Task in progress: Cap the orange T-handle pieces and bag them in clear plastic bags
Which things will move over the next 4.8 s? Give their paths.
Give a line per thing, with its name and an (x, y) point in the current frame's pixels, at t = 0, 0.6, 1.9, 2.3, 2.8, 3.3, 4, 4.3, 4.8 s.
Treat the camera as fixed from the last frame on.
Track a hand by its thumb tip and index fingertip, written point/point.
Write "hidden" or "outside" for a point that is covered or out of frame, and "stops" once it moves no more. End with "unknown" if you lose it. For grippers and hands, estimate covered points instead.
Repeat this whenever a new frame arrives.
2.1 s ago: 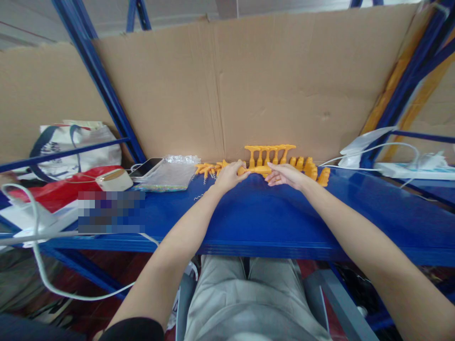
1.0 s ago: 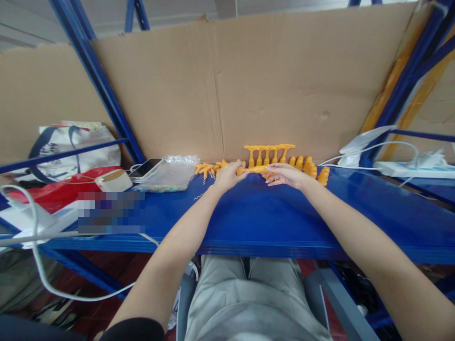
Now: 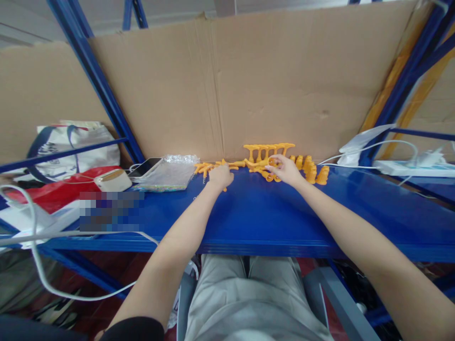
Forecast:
orange T-handle corkscrew: (224, 188) (225, 188) (231, 189) (235, 187) (239, 181) (240, 174) stops
orange flared cap: hidden (311, 176) hidden (310, 178) (308, 179) (306, 178) (301, 179) (301, 180) (271, 168)
left hand: (230, 172)/(226, 170) (229, 188)/(229, 179) (231, 181)/(228, 179) (225, 185)/(235, 183) (237, 184)/(237, 181) (238, 179)/(239, 175) stops
right hand: (264, 166)/(267, 158) (261, 179)/(260, 172) (296, 160)/(296, 159) (307, 169)/(310, 165) (305, 171)/(306, 164) (297, 175)/(301, 167) (297, 181)/(298, 174) (302, 185)/(301, 178) (273, 174)/(269, 166)

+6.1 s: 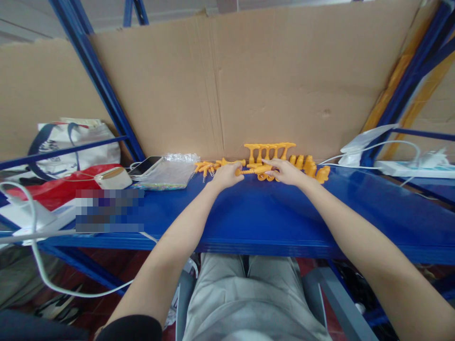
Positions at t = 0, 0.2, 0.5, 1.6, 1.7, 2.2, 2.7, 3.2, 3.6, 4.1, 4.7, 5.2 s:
orange T-handle corkscrew: (241, 172) (241, 171) (242, 173) (242, 168) (242, 169) (243, 168) (243, 168) (244, 167) (244, 167) (244, 166) (255, 166) (255, 166)
left hand: (239, 175)/(242, 169) (239, 174)/(240, 169) (239, 175)/(241, 172) (244, 170)/(243, 167) (244, 171)/(243, 167) (245, 171)/(242, 166) (246, 171)/(242, 166) (247, 170)/(242, 166) (246, 169)/(241, 163) (246, 168)/(243, 161) (226, 179)/(226, 175) (226, 178)/(225, 174)
right hand: (264, 171)/(259, 161) (264, 171)/(259, 161) (263, 173)/(259, 162) (263, 165)/(269, 168) (263, 163)/(270, 170) (262, 169)/(264, 165) (261, 165)/(269, 172) (264, 159)/(266, 176) (263, 164)/(265, 164) (264, 164)/(267, 162) (272, 174)/(268, 167) (269, 172)/(265, 162)

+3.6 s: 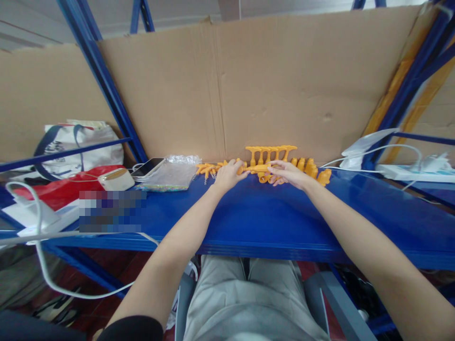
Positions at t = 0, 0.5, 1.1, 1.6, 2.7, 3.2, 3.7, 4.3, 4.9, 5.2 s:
orange T-handle corkscrew: (245, 170) (246, 168) (257, 168) (256, 168) hidden hidden hidden hidden hidden hidden
orange T-handle corkscrew: hidden hidden hidden hidden hidden (222, 172) (224, 171) (225, 174) (227, 180) (231, 180)
orange flared cap: hidden hidden hidden hidden (312, 174) (312, 174) (312, 174) (307, 173) (303, 172) (301, 172)
left hand: (247, 171)/(243, 166) (247, 170)/(245, 163) (227, 181)/(227, 177) (228, 179)/(227, 176) (221, 166)/(223, 167) (224, 161)/(226, 162) (229, 168)/(228, 171) (229, 173)/(222, 174) (230, 178)/(226, 179) (231, 178)/(227, 179)
right hand: (265, 166)/(266, 167) (266, 166)/(269, 164) (273, 176)/(270, 170) (270, 175)/(267, 165) (272, 177)/(270, 171) (271, 178)/(267, 173) (270, 177)/(268, 172) (291, 165)/(292, 162) (306, 175)/(307, 169) (298, 174)/(301, 167)

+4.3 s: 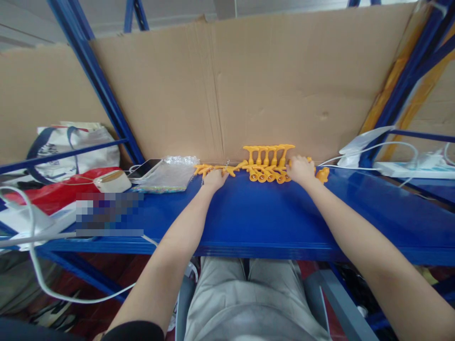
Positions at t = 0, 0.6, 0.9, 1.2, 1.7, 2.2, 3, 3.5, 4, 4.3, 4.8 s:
orange T-handle corkscrew: (223, 174) (225, 180) (229, 180) (230, 177) (236, 174) (237, 175) (240, 173) stops
orange flared cap: (305, 172) (300, 171) (298, 170) (287, 165) (269, 171) (269, 171) (259, 172) (258, 171) (259, 169) stops
left hand: (227, 173)/(220, 174) (228, 178)/(224, 179) (229, 178)/(226, 180) (230, 180)/(227, 179) (236, 178)/(235, 171) (236, 179)/(235, 172) (241, 177)/(241, 170) (243, 174)/(240, 169) stops
right hand: (288, 164)/(290, 161) (304, 173)/(305, 168) (296, 173)/(299, 165) (287, 169)/(284, 161) (267, 174)/(264, 169) (269, 174)/(268, 170) (264, 175)/(256, 166) (262, 173)/(254, 165) (263, 169)/(260, 162) (262, 166)/(263, 163) (264, 160)/(268, 175)

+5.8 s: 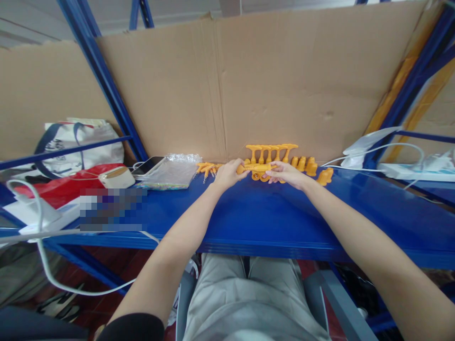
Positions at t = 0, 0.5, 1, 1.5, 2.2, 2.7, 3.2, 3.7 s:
orange T-handle corkscrew: (244, 169) (245, 168) (262, 161) (259, 166) hidden hidden hidden hidden
orange flared cap: (263, 168) (263, 167) (280, 162) (272, 170) hidden hidden hidden hidden
left hand: (247, 171)/(243, 166) (247, 172)/(245, 166) (236, 176)/(237, 171) (237, 179)/(237, 175) (239, 177)/(237, 177) (227, 177)/(228, 176) (231, 168)/(234, 170) (235, 166)/(233, 170)
right hand: (264, 171)/(263, 167) (265, 164)/(266, 169) (272, 165)/(277, 158) (267, 177)/(265, 167) (269, 174)/(265, 163) (268, 175)/(265, 162) (267, 176)/(265, 162) (267, 178)/(262, 160)

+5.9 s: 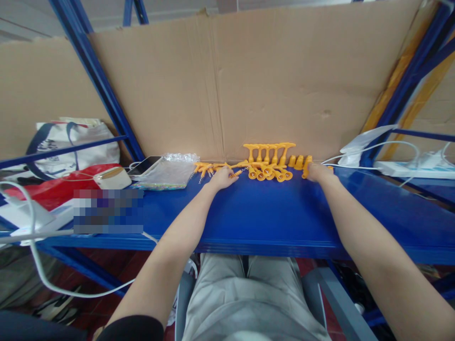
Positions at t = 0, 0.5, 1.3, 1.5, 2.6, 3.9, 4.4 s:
orange T-handle corkscrew: (235, 174) (235, 168) (235, 172) (235, 171) (241, 169) stops
orange flared cap: hidden (303, 174) (299, 171) (297, 172) (260, 167) stops
left hand: (237, 177)/(234, 179) (237, 174)/(234, 175) (238, 174)/(235, 175) (237, 174)/(235, 175) (241, 170)/(241, 171) (245, 171)/(244, 173) (246, 171)/(245, 171)
right hand: (304, 173)/(308, 166) (300, 176)/(298, 173) (298, 174)/(295, 165) (295, 174)/(292, 168) (262, 173)/(260, 163) (261, 167)/(263, 164) (260, 167)/(265, 167)

